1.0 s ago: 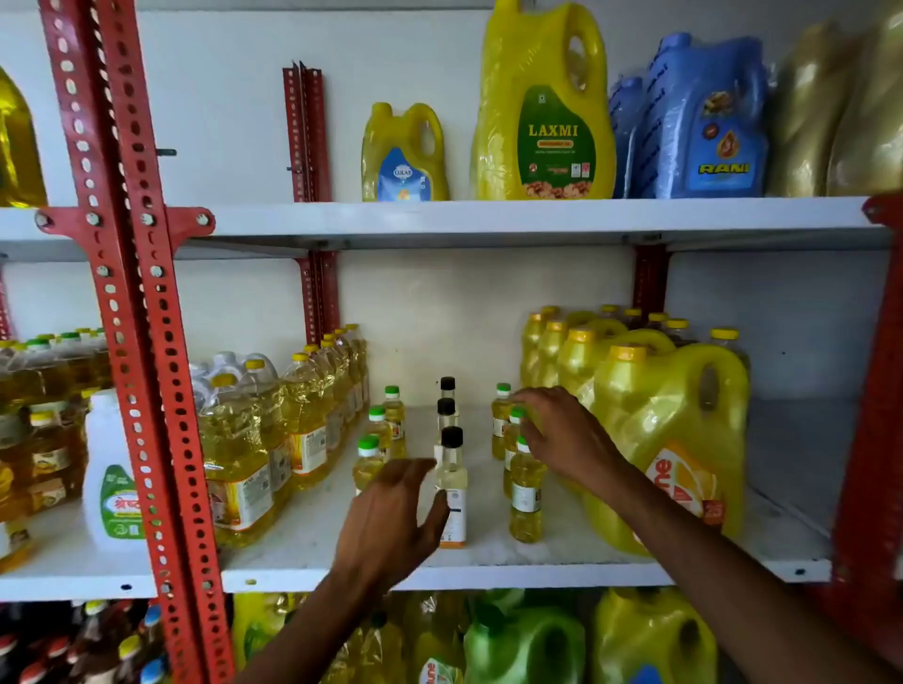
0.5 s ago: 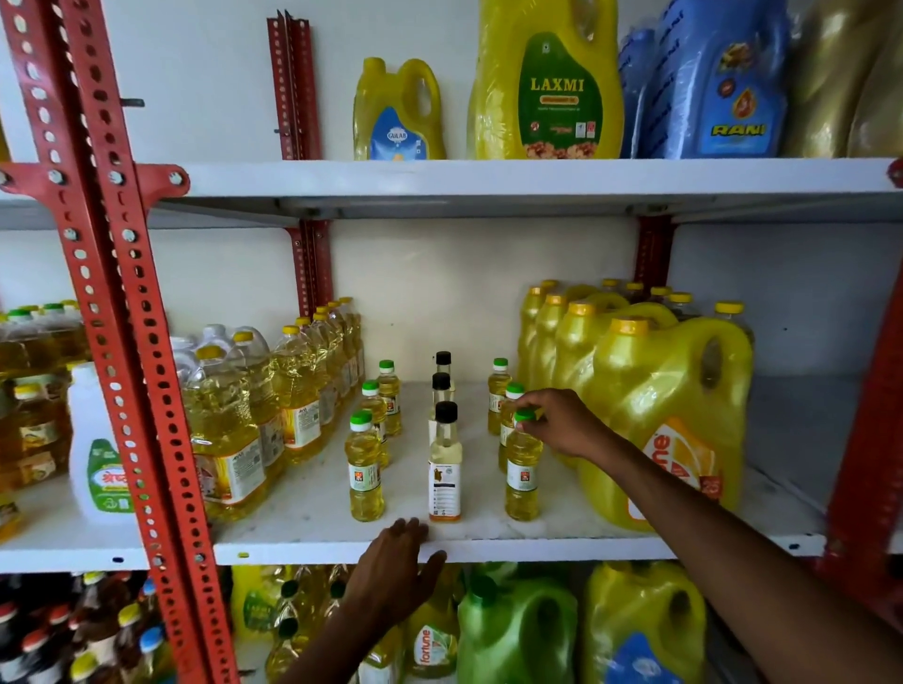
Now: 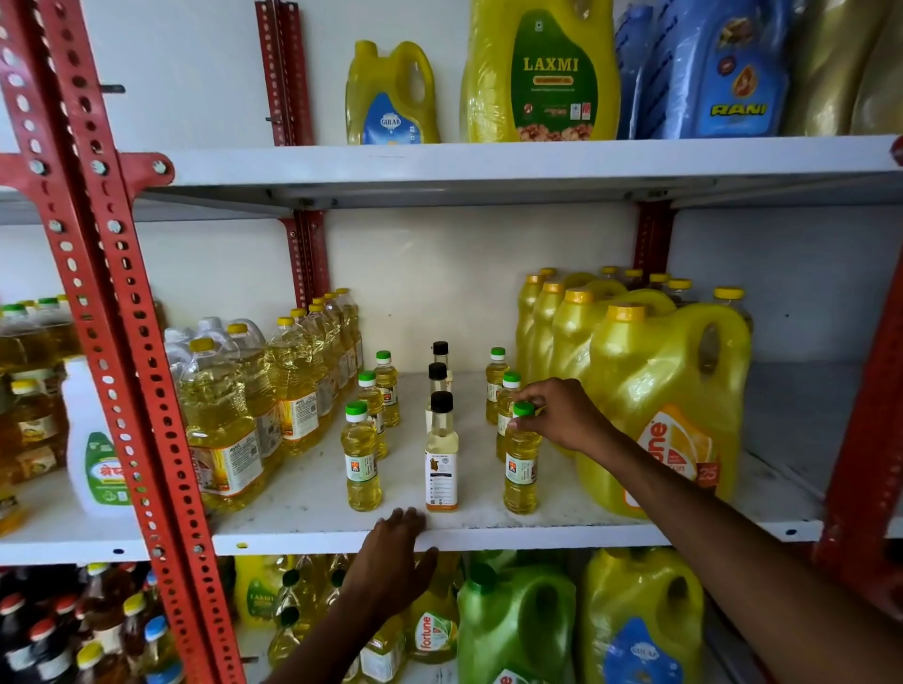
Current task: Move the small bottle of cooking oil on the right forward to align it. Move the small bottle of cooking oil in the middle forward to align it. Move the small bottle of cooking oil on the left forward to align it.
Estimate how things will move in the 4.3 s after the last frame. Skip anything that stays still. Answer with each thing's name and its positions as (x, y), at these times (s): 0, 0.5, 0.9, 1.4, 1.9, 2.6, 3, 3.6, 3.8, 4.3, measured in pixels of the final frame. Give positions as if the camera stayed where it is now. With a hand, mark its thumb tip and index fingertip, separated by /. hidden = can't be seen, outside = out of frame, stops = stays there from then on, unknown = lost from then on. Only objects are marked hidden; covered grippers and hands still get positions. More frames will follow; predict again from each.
small black-capped oil bottle: (442, 456) (442, 456) (442, 456) (440, 456) (437, 461) (439, 470) stops
small green-capped oil bottle: (361, 460) (361, 460) (361, 460) (361, 460) (361, 460) (361, 460) (361, 460) (352, 461) (352, 462) (349, 473)
left hand: (438, 547)/(425, 508) (438, 548)/(426, 507) (429, 546)/(416, 497) (405, 557)/(406, 504) (405, 559)/(403, 503) (404, 561)/(403, 505) (344, 550)/(330, 498) (334, 558)/(322, 502) stops
right hand: (513, 428)/(515, 400) (515, 433)/(521, 408) (512, 438)/(522, 405) (449, 410)/(428, 395) (421, 417)/(425, 399) (422, 421)/(427, 404) (377, 408)/(378, 373) (344, 419)/(348, 407) (342, 430)/(344, 408) (339, 435)/(342, 413)

